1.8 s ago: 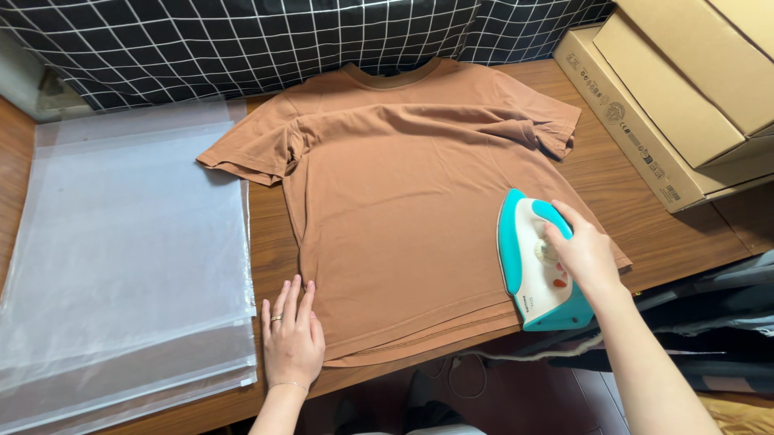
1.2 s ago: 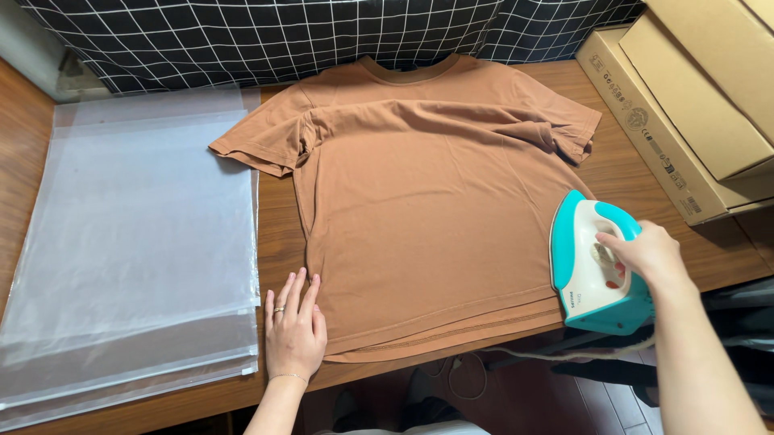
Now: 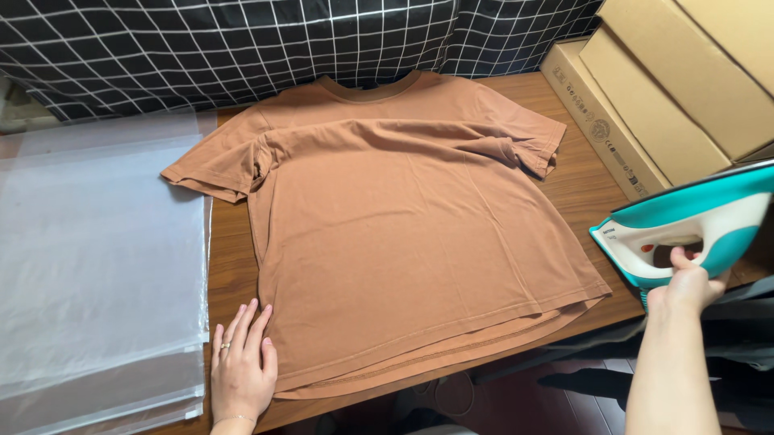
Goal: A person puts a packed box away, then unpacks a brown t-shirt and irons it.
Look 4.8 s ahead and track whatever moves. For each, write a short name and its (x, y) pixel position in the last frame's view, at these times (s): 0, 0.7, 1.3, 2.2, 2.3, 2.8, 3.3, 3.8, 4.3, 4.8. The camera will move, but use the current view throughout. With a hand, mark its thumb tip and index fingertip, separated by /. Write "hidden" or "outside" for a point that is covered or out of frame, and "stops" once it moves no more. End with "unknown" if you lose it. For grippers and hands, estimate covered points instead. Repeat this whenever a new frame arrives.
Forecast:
teal and white iron: (687, 230) (647, 243) stops
brown t-shirt: (399, 230) (399, 230) (420, 190) (460, 247) (461, 251) (468, 249) (452, 295) (444, 397) outside outside
left hand: (260, 343)/(266, 310) (244, 291)/(245, 265) (222, 163)/(213, 153) (292, 216)/(301, 219) (295, 199)/(309, 182) (338, 193)/(343, 189) (295, 238)/(299, 237) outside outside outside
right hand: (668, 251)/(707, 248) (544, 235)/(561, 230) (309, 161)/(307, 160) (361, 271)/(362, 239) (359, 295)/(363, 267) (452, 302)/(451, 297) (510, 328)/(508, 331) outside/(577, 416) outside outside

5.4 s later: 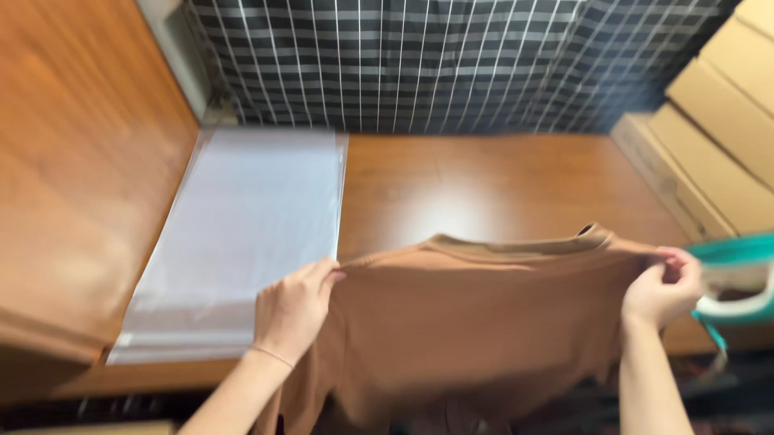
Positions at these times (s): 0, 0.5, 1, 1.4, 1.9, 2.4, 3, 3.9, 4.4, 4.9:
brown t-shirt: (472, 332) (461, 297) (454, 259) (444, 245) (450, 242) stops
left hand: (336, 280)/(330, 281) (360, 235)/(351, 242) (363, 177)/(356, 178) (356, 151)/(346, 154) (331, 185)/(324, 182) (275, 187)/(263, 198) (274, 203)/(267, 219) (314, 177)/(302, 167) (407, 184)/(393, 161) (424, 216)/(410, 190)
right hand: (660, 273)/(661, 255) (556, 220)/(556, 213) (530, 167)/(533, 162) (517, 143)/(519, 140) (559, 187)/(577, 192) (617, 167)/(625, 159) (574, 188)/(585, 182) (565, 185)/(577, 172) (528, 183)/(541, 169) (501, 207)/(511, 184)

